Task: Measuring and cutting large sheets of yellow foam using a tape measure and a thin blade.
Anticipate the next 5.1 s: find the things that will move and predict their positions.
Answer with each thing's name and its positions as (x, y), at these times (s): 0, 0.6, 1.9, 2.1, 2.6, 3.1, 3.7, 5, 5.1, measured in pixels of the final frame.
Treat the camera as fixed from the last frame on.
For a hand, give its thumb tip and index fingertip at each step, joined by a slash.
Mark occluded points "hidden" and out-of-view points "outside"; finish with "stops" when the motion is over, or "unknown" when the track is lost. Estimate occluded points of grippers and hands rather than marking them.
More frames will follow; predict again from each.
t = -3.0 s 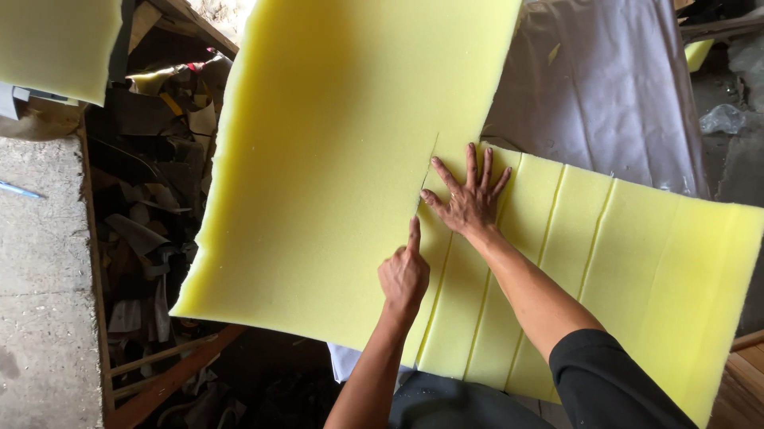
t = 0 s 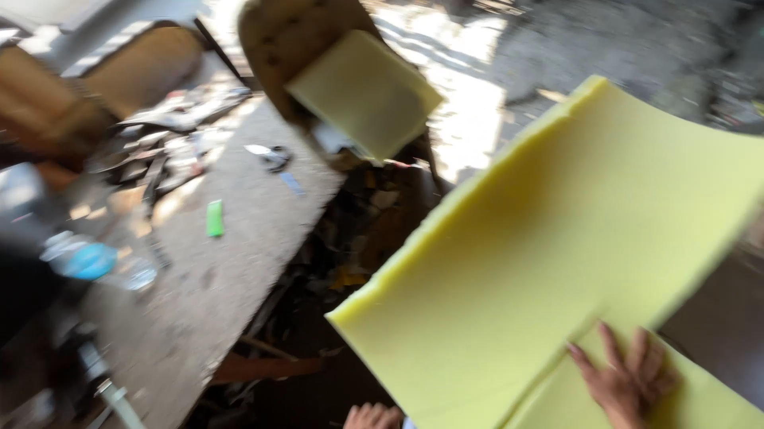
thin metal blade: hidden (599, 307) (565, 279) (576, 292) (592, 303) (562, 284) (553, 288) (585, 307) (603, 320)
yellow foam panel with parallel grooves: (645, 399) (645, 399) (645, 399) (645, 399) (645, 399) (645, 399) (645, 399) outside outside
left hand: (392, 415)/(397, 417) (549, 277)/(562, 285) (517, 243)/(541, 253) (526, 257)/(550, 267) (541, 267)/(569, 281) (520, 241)/(542, 256) (494, 257)/(514, 266) (537, 278)/(550, 284) (554, 288)/(567, 294)
right hand: (571, 343)/(606, 326) (565, 350)/(595, 326) (567, 351)/(598, 329) (566, 349)/(597, 327) (571, 353)/(600, 330) (575, 364)/(601, 347) (593, 347)/(604, 360) (606, 356)/(611, 351) (607, 359)/(610, 354)

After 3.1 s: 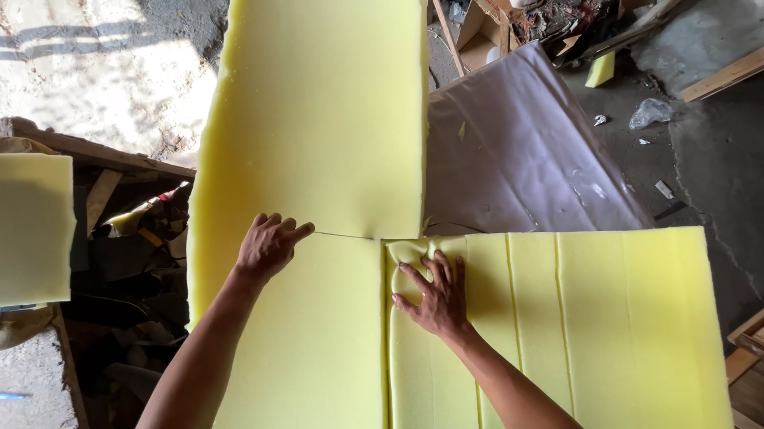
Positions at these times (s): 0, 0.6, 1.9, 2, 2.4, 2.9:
thin metal blade: (346, 236) (335, 259) (368, 250) (386, 249) (363, 245) (365, 276)
yellow foam panel with parallel grooves: (552, 338) (552, 338) (559, 339) (561, 339) (559, 342) (586, 342)
left hand: (285, 234)/(313, 228) (267, 283)/(288, 274) (317, 262)/(331, 256) (335, 258)/(348, 253) (309, 264)/(323, 257) (360, 323)/(343, 316)
right hand: (396, 298)/(402, 267) (396, 276)/(411, 274) (413, 264)/(412, 258) (415, 265)/(414, 261) (427, 268)/(428, 262) (468, 280)/(475, 252)

